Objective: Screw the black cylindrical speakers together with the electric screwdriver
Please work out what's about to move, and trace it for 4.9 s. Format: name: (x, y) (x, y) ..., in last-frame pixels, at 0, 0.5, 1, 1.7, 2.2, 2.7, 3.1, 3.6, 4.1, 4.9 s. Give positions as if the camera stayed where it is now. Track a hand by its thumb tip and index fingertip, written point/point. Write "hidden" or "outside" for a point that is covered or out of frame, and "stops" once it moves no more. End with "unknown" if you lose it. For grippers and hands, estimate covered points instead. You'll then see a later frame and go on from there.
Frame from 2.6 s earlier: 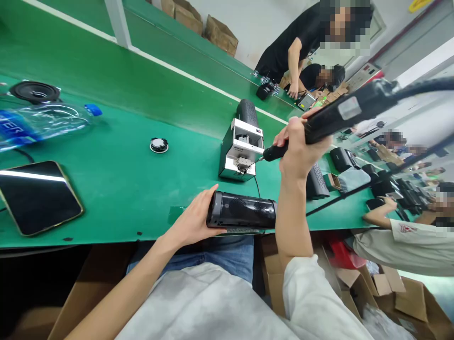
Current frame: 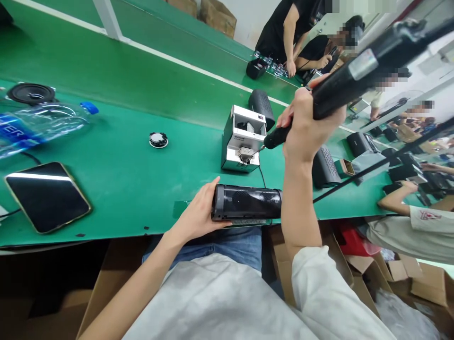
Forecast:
black electric screwdriver: (339, 87) (356, 157) (353, 180) (350, 212) (396, 108) (324, 91) (435, 216) (412, 236) (340, 210) (343, 92)
right hand: (305, 72)/(309, 91) (347, 108)/(369, 106) unknown

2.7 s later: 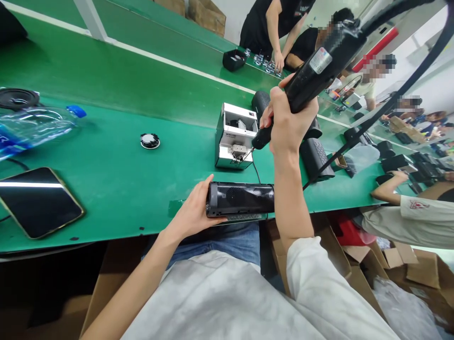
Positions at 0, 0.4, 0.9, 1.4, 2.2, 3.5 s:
black electric screwdriver: (305, 85) (402, 196) (382, 215) (323, 198) (323, 85) (433, 158)
right hand: (283, 76)/(281, 88) (387, 165)/(426, 163) (331, 200)/(356, 202) (296, 194)/(315, 189) (287, 73)/(292, 88) (409, 97)/(373, 98)

